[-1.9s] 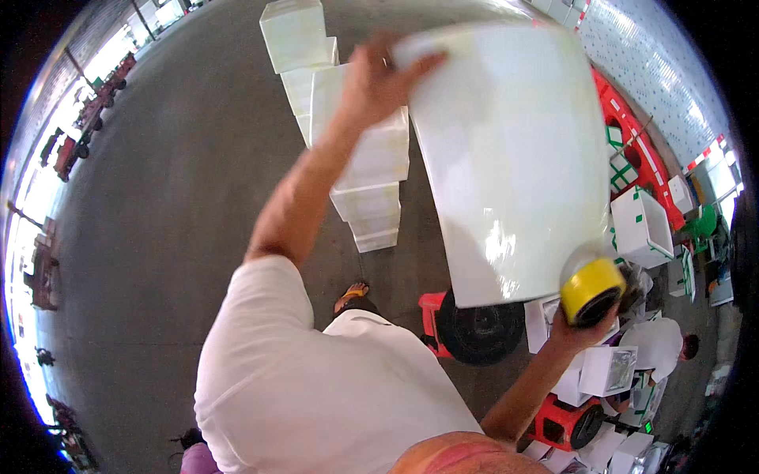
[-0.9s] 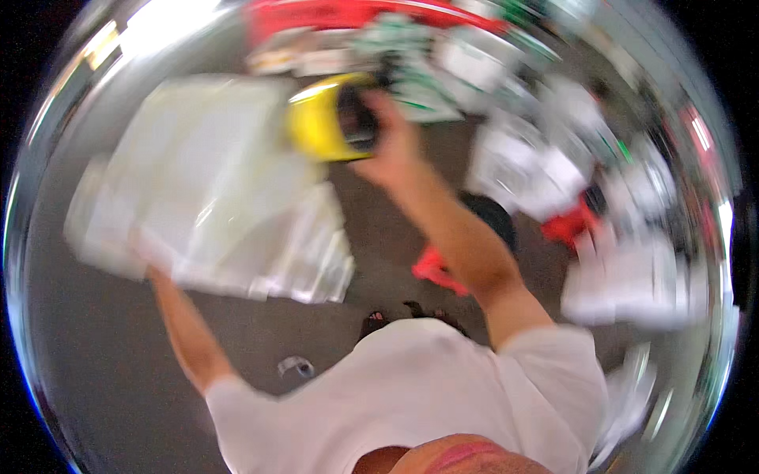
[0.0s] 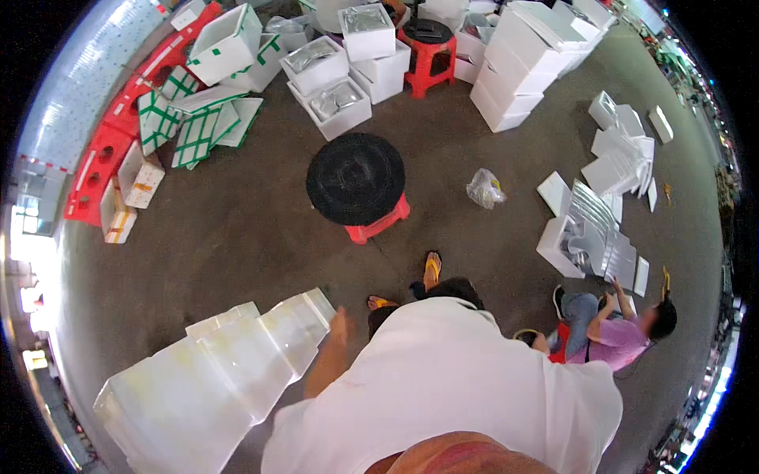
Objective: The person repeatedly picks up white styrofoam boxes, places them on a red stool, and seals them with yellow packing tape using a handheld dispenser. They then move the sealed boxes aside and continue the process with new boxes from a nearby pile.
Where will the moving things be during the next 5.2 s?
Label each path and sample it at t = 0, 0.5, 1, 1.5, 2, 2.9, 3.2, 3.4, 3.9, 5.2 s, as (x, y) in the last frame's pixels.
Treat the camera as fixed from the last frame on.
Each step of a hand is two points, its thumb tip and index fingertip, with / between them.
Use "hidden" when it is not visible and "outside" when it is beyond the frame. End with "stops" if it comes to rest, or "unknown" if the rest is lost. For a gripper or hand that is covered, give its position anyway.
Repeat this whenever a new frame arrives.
yellow tape dispenser: (527, 340) (518, 235) (536, 273) (488, 148) (544, 218) (572, 39) (572, 45) (572, 43) (570, 49) (495, 130)
white styrofoam lid: (546, 24) (546, 24) (546, 24) (546, 24) (546, 24) (535, 20) (533, 20) (532, 16) (486, 13) (472, 81)
left hand: (330, 303)/(340, 313) (336, 229)/(339, 233) (362, 270)/(366, 275) (359, 237)/(363, 243) (408, 99)/(409, 105) (529, 23)/(515, 28) (531, 20)/(520, 24) (532, 16)/(521, 18) (479, 22)/(476, 27) (400, 96)/(402, 102)
right hand: (538, 325)/(535, 330) (528, 225)/(530, 235) (541, 263)/(546, 278) (497, 136)/(494, 140) (557, 210)/(550, 210) (582, 36)/(578, 37) (580, 41)/(575, 41) (579, 38)/(574, 38) (579, 46)/(563, 42) (511, 124)/(500, 123)

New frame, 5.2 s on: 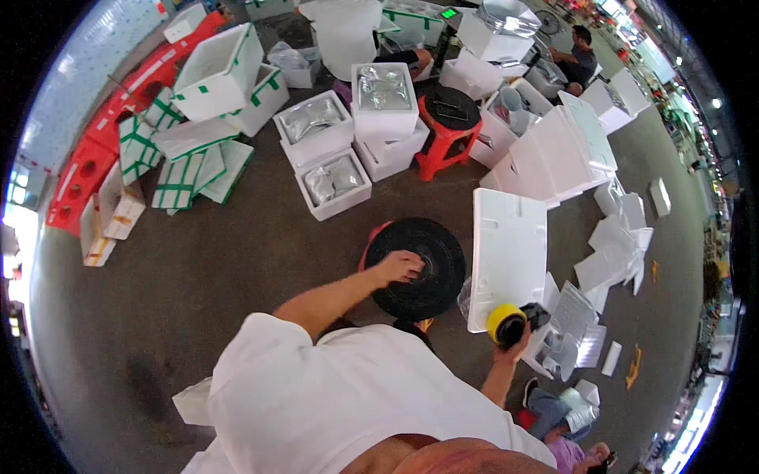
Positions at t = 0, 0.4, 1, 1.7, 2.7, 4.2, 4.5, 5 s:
yellow tape dispenser: (511, 325) (476, 317) (413, 160) (383, 113) (411, 236) (436, 313) (438, 313) (436, 292)
white styrofoam lid: (509, 258) (477, 243) (403, 104) (390, 89) (415, 187) (440, 262) (443, 265) (435, 254)
foil-lined white styrofoam box: (384, 100) (384, 100) (384, 100) (393, 106) (404, 194) (433, 261) (436, 263) (426, 249)
left hand: (422, 263)/(422, 262) (322, 219)/(323, 223) (329, 92)/(336, 98) (386, 71)/(374, 73) (394, 143)/(390, 139) (428, 217)/(424, 211) (428, 219)/(424, 207) (421, 221)/(420, 195)
right hand: (530, 325)/(519, 314) (495, 318)/(485, 307) (434, 156)/(428, 156) (393, 108)/(395, 113) (428, 227)/(433, 233) (452, 311)/(450, 314) (452, 311)/(451, 310) (455, 299)/(452, 300)

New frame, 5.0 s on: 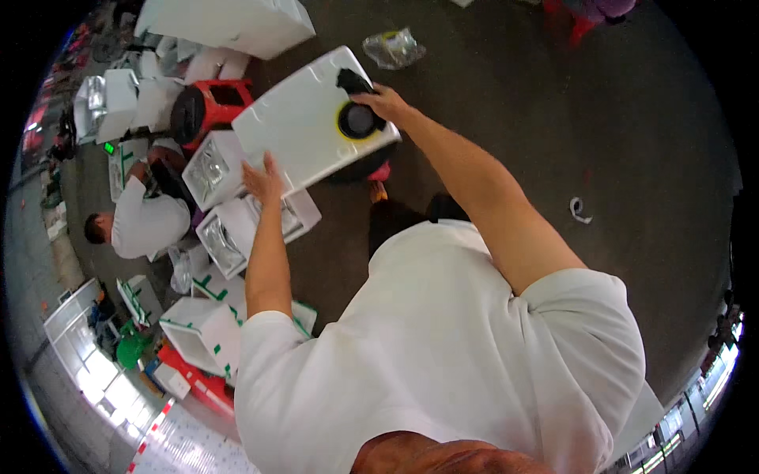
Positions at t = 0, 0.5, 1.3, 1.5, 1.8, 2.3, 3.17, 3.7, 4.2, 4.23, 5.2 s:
yellow tape dispenser: (358, 114) (368, 110) (431, 95) (410, 101) (425, 92) (429, 77) (375, 69) (451, 118) (417, 71) (425, 77) (450, 131)
white styrofoam lid: (311, 122) (313, 124) (336, 105) (322, 110) (324, 106) (330, 106) (337, 114) (341, 118) (340, 98) (336, 102) (329, 105)
foil-lined white styrofoam box: (315, 127) (319, 128) (364, 90) (348, 94) (345, 91) (349, 91) (353, 97) (355, 100) (357, 91) (352, 95) (344, 91)
left hand: (278, 141)/(255, 145) (379, 145)/(347, 110) (389, 132)/(383, 96) (386, 131)/(380, 95) (391, 122)/(383, 86) (392, 111)/(372, 81) unknown
right hand: (363, 93)/(372, 92) (367, 88)/(370, 87) (432, 80)/(431, 79) (409, 85)/(411, 80) (427, 73)/(419, 73) (417, 65)/(404, 60) (359, 59)/(348, 53) (438, 107)/(422, 94) (403, 66)/(386, 55) (419, 78)/(399, 65) (437, 124)/(421, 108)

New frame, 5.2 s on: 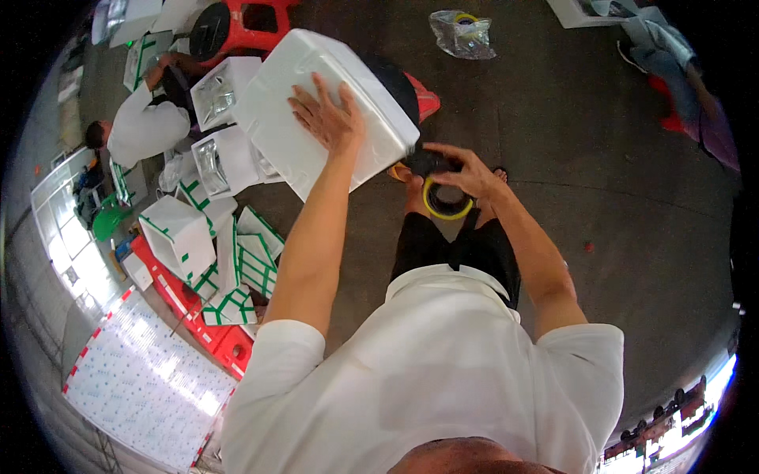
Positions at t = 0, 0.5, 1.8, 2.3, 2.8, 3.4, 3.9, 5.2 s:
yellow tape dispenser: (444, 190) (434, 141) (384, 19) (388, 74) (437, 64) (442, 59) (427, 172) (429, 157)
white styrofoam lid: (320, 115) (316, 121) (322, 117) (313, 128) (328, 133) (329, 123) (321, 113) (324, 127)
foil-lined white styrofoam box: (339, 107) (332, 118) (341, 113) (334, 129) (346, 136) (351, 127) (343, 108) (348, 113)
left hand: (353, 88)/(320, 73) (371, 87)/(333, 65) (367, 82)/(340, 63) (352, 107)/(332, 78) (386, 78)/(373, 53) (355, 98)/(343, 73) (326, 77)/(303, 66) (319, 36)/(272, 45)
right hand: (431, 178)/(426, 147) (421, 126)/(411, 97) (399, 14)/(430, 1) (403, 67)/(426, 49) (460, 58)/(483, 53) (459, 56)/(489, 53) (440, 159)/(459, 138) (422, 148)/(418, 123)

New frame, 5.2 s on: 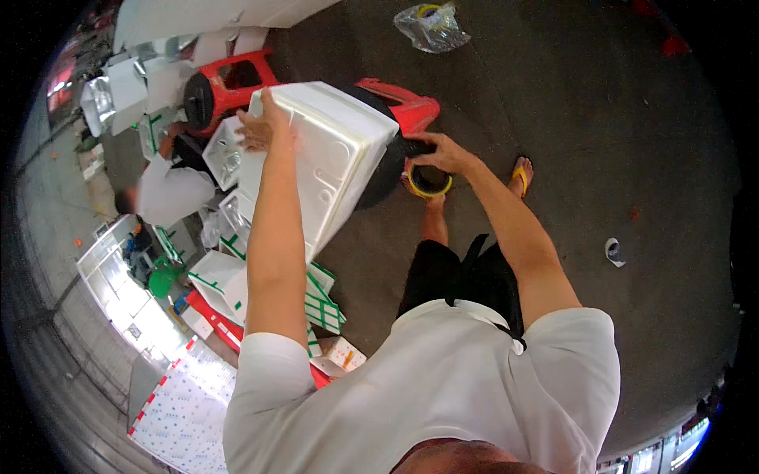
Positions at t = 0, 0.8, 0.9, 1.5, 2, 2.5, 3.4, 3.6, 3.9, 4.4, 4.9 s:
yellow tape dispenser: (426, 172) (436, 138) (431, 143) (411, 137) (431, 209) (420, 164) (274, 129) (327, 192) (383, 210) (452, 123) (431, 107)
white styrofoam lid: (311, 172) (309, 181) (302, 176) (291, 167) (318, 165) (316, 165) (279, 207) (287, 244) (297, 217) (252, 217) hidden
foil-lined white styrofoam box: (330, 152) (347, 177) (340, 171) (326, 162) (333, 149) (324, 156) (263, 191) (242, 188) (293, 165) (293, 184) (296, 187)
left hand: (271, 90)/(238, 111) (360, 160)/(320, 118) (373, 156)/(336, 113) (335, 143)/(287, 113) (301, 110)/(256, 120) (272, 115)/(250, 139) (223, 206)/(251, 187) (230, 226)/(244, 208) (245, 210)/(258, 198) (240, 126)/(213, 137) (303, 176)/(287, 139)
right hand: (415, 165)/(405, 139) (419, 131)/(412, 109) (424, 138)/(418, 115) (400, 129)/(397, 104) (423, 217)/(410, 195) (430, 150)/(452, 148) (272, 109)/(264, 111) (326, 175)/(312, 166) (387, 190)/(376, 186) (457, 98)/(456, 76) (416, 87)/(410, 75)

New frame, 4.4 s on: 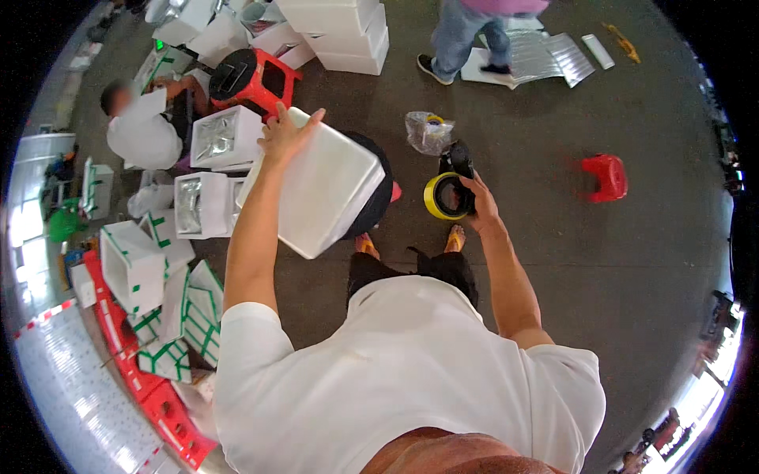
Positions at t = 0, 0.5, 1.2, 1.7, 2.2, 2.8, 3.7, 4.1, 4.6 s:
yellow tape dispenser: (449, 191) (426, 180) (401, 180) (394, 186) (381, 184) (405, 213) (392, 226) (386, 184) (396, 170)
white styrofoam lid: (263, 190) hidden hidden hidden hidden hidden (333, 227) hidden hidden
foil-lined white styrofoam box: (315, 182) (343, 181) (340, 176) (343, 184) (310, 192) (318, 171) (320, 183) (314, 188) (328, 184)
left hand: (315, 116)/(276, 108) (347, 178)/(355, 147) (346, 181)/(354, 153) (333, 128)/(316, 107) (283, 113)/(258, 105) (355, 189)/(346, 170) (294, 122)/(277, 109) (280, 118)/(255, 113) (353, 185)/(358, 150)
right hand: (463, 177)/(462, 167) (426, 164)/(422, 154) (392, 175)/(382, 165) (392, 177)/(386, 164) (381, 173)/(377, 159) (392, 201)/(383, 188) (390, 221)/(383, 205) (399, 175)/(411, 170) (388, 152)/(378, 140)

